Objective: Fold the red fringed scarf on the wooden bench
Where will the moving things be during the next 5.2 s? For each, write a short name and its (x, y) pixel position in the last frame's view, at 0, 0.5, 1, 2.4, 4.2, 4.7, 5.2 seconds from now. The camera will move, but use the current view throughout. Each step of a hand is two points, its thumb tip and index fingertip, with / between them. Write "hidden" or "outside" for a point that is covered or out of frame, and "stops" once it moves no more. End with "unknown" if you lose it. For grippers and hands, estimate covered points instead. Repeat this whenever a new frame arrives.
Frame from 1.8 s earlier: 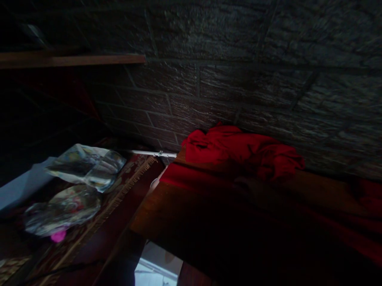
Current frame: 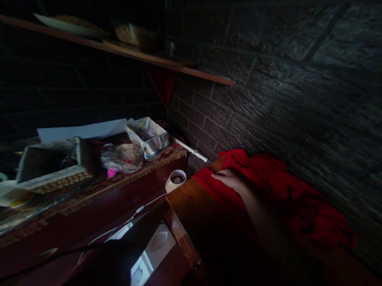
long red fringed scarf: (230, 199) (227, 199) (216, 187) (208, 178) (294, 268) outside outside
right hand: (212, 175)/(212, 179) (213, 176)/(212, 177) (211, 176)/(212, 177) (200, 161)/(201, 162) outside unknown

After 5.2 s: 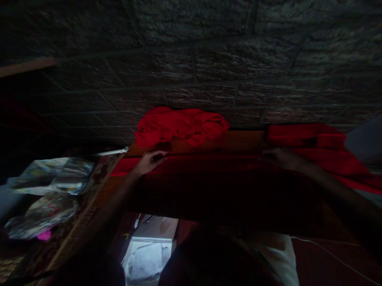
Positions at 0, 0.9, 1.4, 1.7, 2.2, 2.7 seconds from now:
left hand: (168, 160)/(168, 154) (182, 166)/(186, 151) (180, 165)/(184, 150) (206, 163)/(208, 149) (262, 156)/(261, 157) (259, 154)/(255, 154)

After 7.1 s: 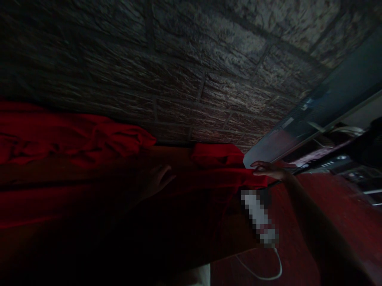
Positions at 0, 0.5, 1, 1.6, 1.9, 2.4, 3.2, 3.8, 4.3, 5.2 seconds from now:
long red fringed scarf: (146, 187) (146, 188) (145, 188) (146, 187) (144, 188) (143, 193) (136, 196) (130, 196) (130, 195) (123, 195)
left hand: (174, 176)/(171, 171) (174, 176)/(173, 174) (174, 175)/(173, 174) (173, 174)/(173, 174) (172, 173)/(172, 176) (168, 174)/(167, 173) (102, 187)/(108, 181) (95, 188)/(101, 188) (93, 183)/(102, 181) (72, 184)/(85, 182)
right hand: (255, 174)/(251, 168) (251, 171)/(251, 173) (249, 167)/(245, 169) (247, 169)/(246, 170) (246, 168)/(246, 169) (222, 169)/(221, 168) (158, 181)/(159, 178) (132, 181)/(134, 181) (133, 181)/(135, 182) (133, 181)/(130, 182)

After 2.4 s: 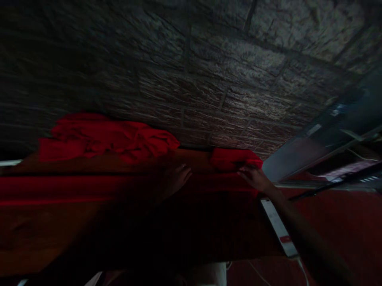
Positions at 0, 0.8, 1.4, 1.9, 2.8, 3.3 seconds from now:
long red fringed scarf: (170, 187) (166, 189) (161, 187) (161, 188) (155, 187) (158, 188)
left hand: (191, 172)/(190, 171) (143, 177)/(146, 173) (137, 178)/(141, 179) (136, 174)/(141, 173) (123, 173)/(129, 173) (149, 194)/(156, 176)
right hand: (241, 172)/(240, 172) (183, 178)/(184, 175) (163, 175)/(164, 176) (164, 176)/(164, 177) (163, 176)/(161, 176) (175, 185)/(178, 170)

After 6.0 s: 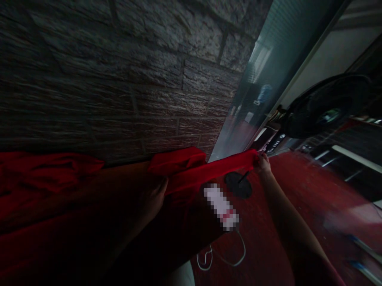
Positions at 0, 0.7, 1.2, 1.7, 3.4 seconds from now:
long red fringed scarf: (140, 208) (138, 208) (154, 205) (172, 198) (160, 205)
left hand: (159, 192)/(169, 179) (161, 207)/(166, 189) (239, 163)/(240, 159) (244, 168)/(244, 167) (197, 179)/(197, 176)
right hand: (256, 153)/(261, 152) (280, 139)/(290, 135) (300, 144)/(310, 138) (298, 163)/(306, 160) (223, 187)/(222, 185)

